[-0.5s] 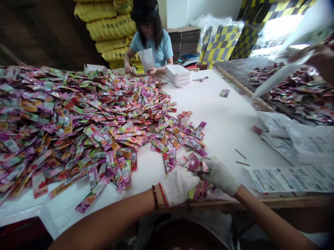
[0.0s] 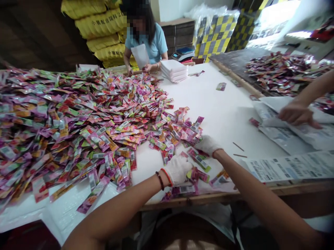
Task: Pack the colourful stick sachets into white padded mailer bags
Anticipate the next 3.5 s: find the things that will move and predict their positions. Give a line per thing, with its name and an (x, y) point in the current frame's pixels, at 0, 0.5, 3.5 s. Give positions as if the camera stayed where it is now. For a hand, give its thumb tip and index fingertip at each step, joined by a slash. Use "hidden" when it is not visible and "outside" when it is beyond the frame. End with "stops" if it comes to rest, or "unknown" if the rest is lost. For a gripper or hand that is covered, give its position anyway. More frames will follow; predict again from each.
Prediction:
left hand: (188, 176)/(188, 171) (185, 180)/(187, 178) (140, 188)/(140, 191)
right hand: (195, 146)/(198, 147) (202, 143)/(204, 145) unknown

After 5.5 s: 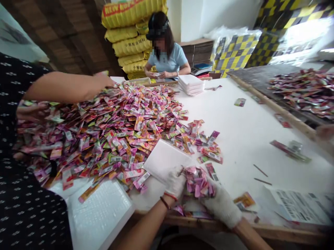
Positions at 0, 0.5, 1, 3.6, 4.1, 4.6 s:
white padded mailer bag: (166, 164) (162, 163) (163, 160) (191, 133) (186, 168) (190, 166)
left hand: (187, 172)/(190, 173) (186, 169)/(190, 173) (189, 168)/(191, 166) (179, 123)/(173, 131) (222, 193)/(218, 193) (203, 168)/(204, 161)
right hand: (200, 194)/(197, 178) (194, 188)/(191, 180) (189, 184)/(189, 180) (218, 132)/(228, 139) unknown

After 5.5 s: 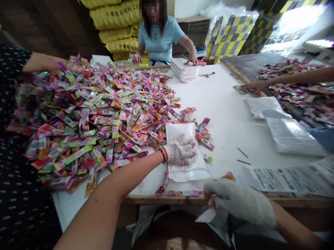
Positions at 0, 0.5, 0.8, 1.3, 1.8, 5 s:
white padded mailer bag: (184, 149) (183, 144) (183, 143) (217, 106) (264, 105) (264, 105)
bunch of colourful stick sachets: hidden hidden hidden (185, 139) (184, 159) (178, 155)
white adhesive backing strip: (207, 216) (215, 199) stops
left hand: (189, 165)/(195, 154) (174, 169)/(174, 168) (173, 156)/(170, 152) (174, 128)/(173, 124) (179, 168)/(179, 149) unknown
right hand: (213, 194)/(204, 195) (202, 160)/(201, 163) (198, 152)/(198, 150) (225, 120)/(221, 113) (189, 159)/(189, 147) (181, 152)/(174, 146)

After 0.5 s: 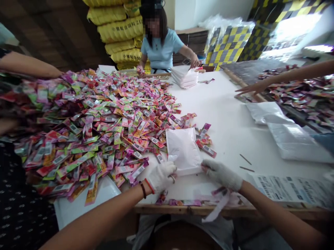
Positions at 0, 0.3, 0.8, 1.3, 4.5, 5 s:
white padded mailer bag: (184, 151) (184, 149) (217, 112) (263, 111) stops
bunch of colourful stick sachets: hidden hidden (185, 146) (185, 166) (179, 161) (187, 167)
left hand: (175, 177)/(175, 175) (174, 162)/(171, 159) (174, 135)/(174, 131) (180, 176)/(180, 155) unknown
right hand: (204, 167)/(202, 170) (199, 159)/(199, 156) (224, 127)/(220, 119) (191, 166)/(191, 154) (182, 158)/(175, 152) (193, 170)/(186, 163)

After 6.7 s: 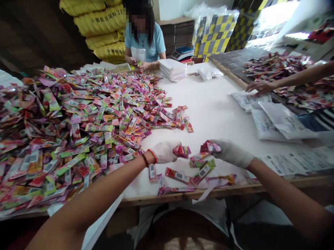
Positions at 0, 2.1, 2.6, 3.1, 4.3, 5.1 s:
white padded mailer bag: (91, 224) (88, 218) (73, 225) (152, 152) (148, 144) (140, 144)
bunch of colourful stick sachets: (209, 148) hidden (180, 157) (186, 158) (175, 159) (175, 161)
left hand: (177, 157)/(179, 154) (92, 218)/(95, 210) (80, 215)/(86, 207) (174, 159)/(176, 159) (169, 156)/(169, 156) (165, 150)/(168, 152)

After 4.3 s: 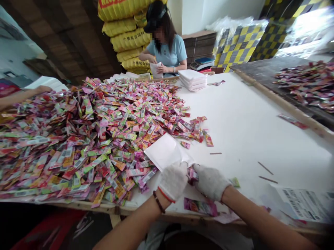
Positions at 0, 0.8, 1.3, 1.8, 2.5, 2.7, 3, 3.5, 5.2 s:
white padded mailer bag: (167, 154) (159, 153) (156, 147) (192, 129) (201, 140) (196, 142) (202, 150) (186, 156) (185, 154)
bunch of colourful stick sachets: (192, 174) (192, 176) (195, 150) (203, 114) hidden hidden hidden hidden hidden
left hand: (187, 170)/(186, 169) (183, 163)/(186, 165) (175, 136)/(171, 143) (181, 114)/(178, 120) (192, 121)/(190, 127) (197, 123)/(194, 130) (196, 133)/(192, 138) (198, 148)/(196, 151) (192, 157)/(196, 151)
right hand: (195, 178)/(194, 171) (202, 167)/(198, 159) (197, 142)/(188, 150) (212, 102)/(217, 112) (213, 135)/(210, 127) (206, 148)/(201, 145) (232, 140)/(229, 143) (203, 160)/(196, 160) (192, 186)/(189, 184)

